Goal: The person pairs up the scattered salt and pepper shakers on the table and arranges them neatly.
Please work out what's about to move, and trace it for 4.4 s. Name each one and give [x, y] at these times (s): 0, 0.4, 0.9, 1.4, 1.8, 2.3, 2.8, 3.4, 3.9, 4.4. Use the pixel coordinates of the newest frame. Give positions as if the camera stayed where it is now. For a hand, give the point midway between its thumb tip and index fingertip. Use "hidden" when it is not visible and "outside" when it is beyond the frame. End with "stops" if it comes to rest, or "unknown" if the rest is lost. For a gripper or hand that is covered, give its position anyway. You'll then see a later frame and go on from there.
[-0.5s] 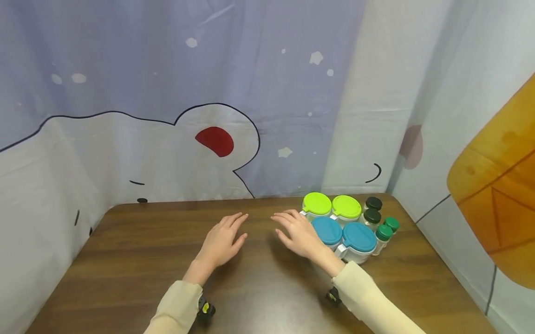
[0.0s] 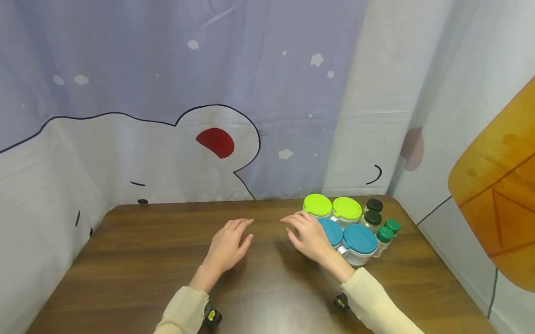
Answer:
left hand: [250, 227] [255, 224] [260, 222] [268, 222] [274, 222] [280, 222] [285, 223] [293, 223] [295, 224] [298, 226]
right hand: [281, 223] [287, 221] [295, 219] [304, 217] [308, 219] [318, 219] [326, 218] [339, 216] [348, 216] [356, 214]

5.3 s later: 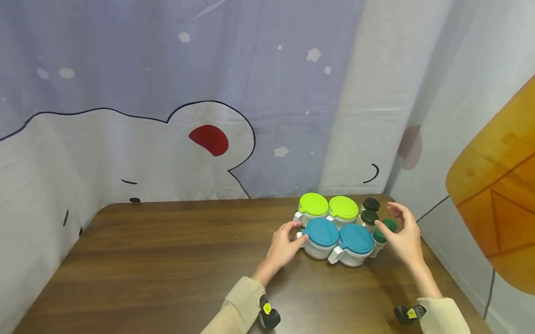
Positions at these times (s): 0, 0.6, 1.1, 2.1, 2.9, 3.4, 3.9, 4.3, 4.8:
right hand: [378, 212] [386, 217] [387, 220] [389, 224] [384, 224] stops

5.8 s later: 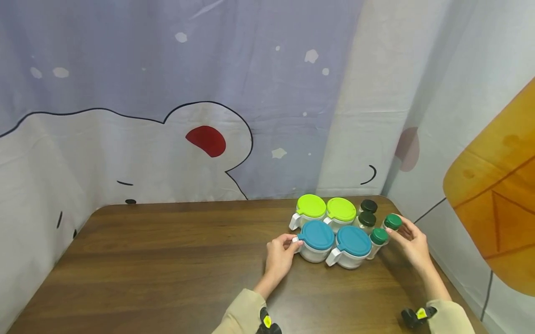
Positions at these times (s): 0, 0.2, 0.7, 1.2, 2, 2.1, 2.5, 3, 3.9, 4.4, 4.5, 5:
white seasoning pot with blue lid: [316, 241] [316, 241] [315, 242] [314, 242] [308, 240] [307, 240] [304, 241] [299, 239] [289, 233] [284, 233] [283, 232] [275, 231]
clear shaker with green cap: [390, 226] [391, 226] [392, 224] [391, 222] [393, 217] [393, 216] [391, 213] [386, 211] [367, 209] [359, 210] [358, 210] [346, 211]
left hand: [298, 238] [297, 238] [297, 239] [295, 240] [289, 238] [288, 238] [285, 238] [279, 236] [269, 230] [264, 229] [263, 229] [255, 228]
right hand: [385, 221] [386, 220] [387, 218] [387, 216] [389, 212] [389, 210] [387, 207] [382, 205] [365, 204] [356, 204] [354, 204] [343, 205]

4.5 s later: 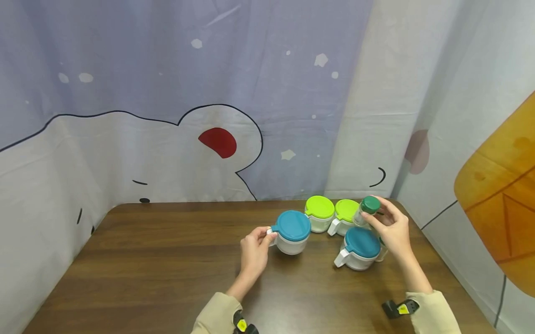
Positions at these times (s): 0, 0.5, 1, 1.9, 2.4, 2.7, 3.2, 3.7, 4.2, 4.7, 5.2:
white seasoning pot with blue lid: [292, 232] [284, 230] [279, 229] [261, 226] [252, 227] [247, 226] [238, 225] [230, 223] [223, 224] [216, 221] [210, 218]
clear shaker with green cap: [366, 212] [355, 212] [344, 214] [319, 219] [304, 223] [296, 226] [283, 225] [274, 223] [265, 223] [253, 221] [243, 218]
left hand: [272, 229] [264, 227] [259, 226] [242, 225] [232, 225] [227, 225] [218, 225] [210, 224] [203, 225] [197, 222] [191, 219]
right hand: [363, 205] [352, 206] [340, 207] [317, 212] [302, 216] [292, 218] [279, 219] [269, 216] [261, 217] [249, 213] [239, 211]

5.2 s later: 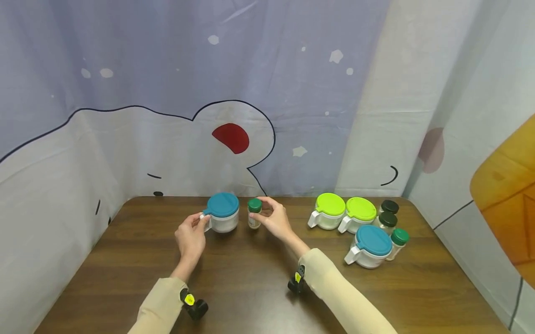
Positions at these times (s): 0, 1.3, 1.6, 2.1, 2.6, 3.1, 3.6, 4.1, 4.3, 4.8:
white seasoning pot with blue lid: [222, 212] [209, 214] [211, 215] [211, 215] [212, 214] [213, 212] stops
clear shaker with green cap: [254, 213] [239, 213] [238, 214] [236, 216] [236, 214] [234, 211] stops
left hand: [204, 213] [191, 217] [193, 219] [194, 219] [195, 218] [197, 216] stops
right hand: [251, 206] [236, 205] [234, 207] [233, 209] [232, 208] [231, 205] stops

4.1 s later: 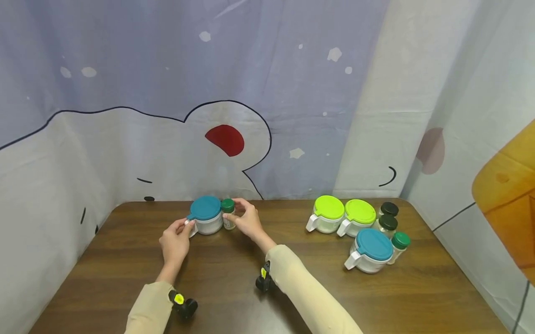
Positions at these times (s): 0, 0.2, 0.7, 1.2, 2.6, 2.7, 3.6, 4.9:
left hand: [190, 218] [190, 218] [189, 218] [189, 218] [185, 217] [184, 217] [197, 216] [224, 222]
right hand: [225, 207] [225, 207] [225, 207] [225, 207] [231, 213] [233, 214] [242, 215] [263, 218]

